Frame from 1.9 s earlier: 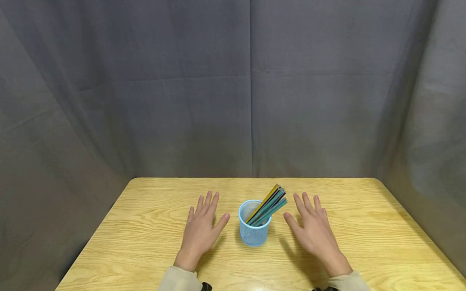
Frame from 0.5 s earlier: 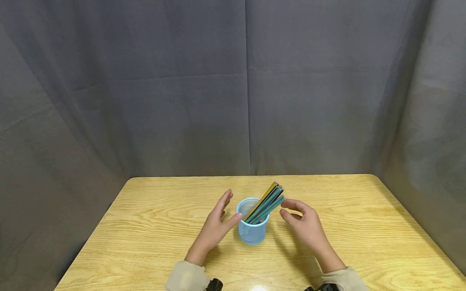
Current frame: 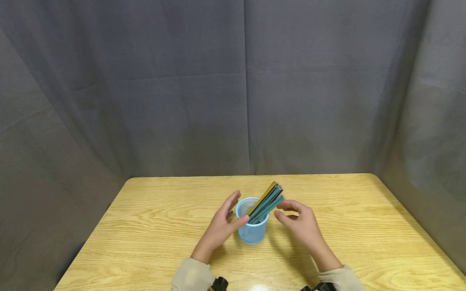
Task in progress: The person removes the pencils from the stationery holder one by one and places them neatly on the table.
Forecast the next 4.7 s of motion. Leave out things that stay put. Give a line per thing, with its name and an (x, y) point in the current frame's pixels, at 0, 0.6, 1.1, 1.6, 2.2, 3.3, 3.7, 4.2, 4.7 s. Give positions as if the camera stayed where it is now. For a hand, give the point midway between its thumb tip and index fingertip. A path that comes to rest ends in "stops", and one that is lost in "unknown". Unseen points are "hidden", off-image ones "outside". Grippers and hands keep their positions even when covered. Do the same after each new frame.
teal pencil: hidden hidden (268, 211) (268, 211) (268, 210) (274, 206) (277, 204) (283, 200) (288, 198)
left hand: (244, 200) (249, 202) (251, 202) stops
right hand: (274, 205) (269, 207) (267, 209) (267, 209) (269, 207) (278, 200) (280, 198) (285, 196) (290, 193)

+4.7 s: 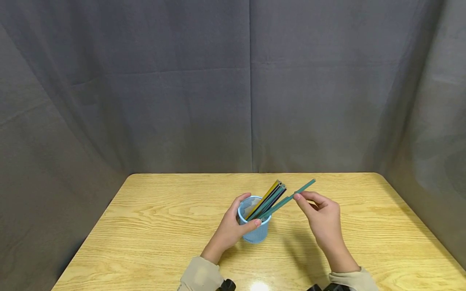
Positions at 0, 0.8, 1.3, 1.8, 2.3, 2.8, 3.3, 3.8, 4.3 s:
teal pencil: (291, 197) (297, 194) (301, 200) (300, 201) (297, 210) (295, 217) (293, 221) (293, 224) (292, 227)
right hand: (293, 192) (299, 189) (300, 188) (299, 189) (295, 192) (291, 197) (289, 201) (289, 204) (288, 207)

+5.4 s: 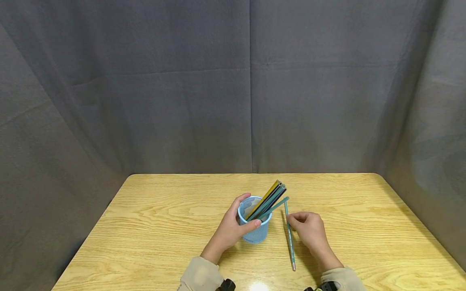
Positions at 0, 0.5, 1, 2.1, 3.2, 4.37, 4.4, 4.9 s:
teal pencil: (290, 234) (288, 236) (288, 238) (287, 241) (283, 241) stops

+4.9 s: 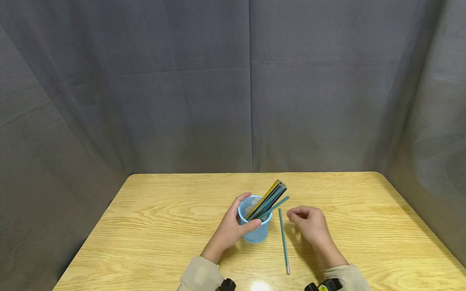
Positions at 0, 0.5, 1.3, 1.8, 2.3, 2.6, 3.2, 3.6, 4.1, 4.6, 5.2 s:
right hand: (286, 209) (285, 204) (284, 200) (281, 202) (277, 205) (275, 206) (271, 208) (270, 209) (270, 209) (273, 206) (277, 202)

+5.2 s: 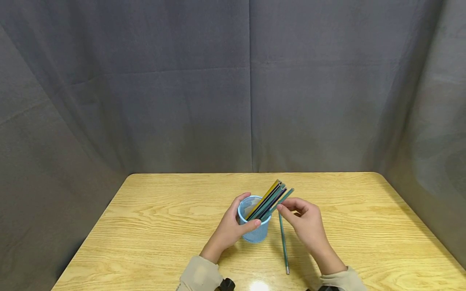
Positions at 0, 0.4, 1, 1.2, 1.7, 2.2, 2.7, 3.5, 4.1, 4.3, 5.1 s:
teal pencil: (273, 209) (275, 207) (279, 205) (281, 202) (286, 199) (290, 197) (296, 194) (297, 198) (296, 202) (296, 204) (294, 210)
right hand: (277, 202) (279, 200) (284, 196) (285, 196) (289, 194) (293, 192) (297, 190) (298, 190) (295, 191) (294, 191) (292, 195)

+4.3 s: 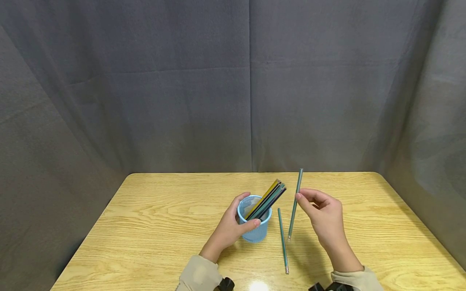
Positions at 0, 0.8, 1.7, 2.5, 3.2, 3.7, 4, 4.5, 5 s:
teal pencil: (296, 204) (294, 210) (293, 216) (292, 221) (291, 229) (290, 232) (290, 234) stops
right hand: (294, 191) (292, 194) (289, 198) (287, 203) (286, 210) (285, 213) (285, 215) stops

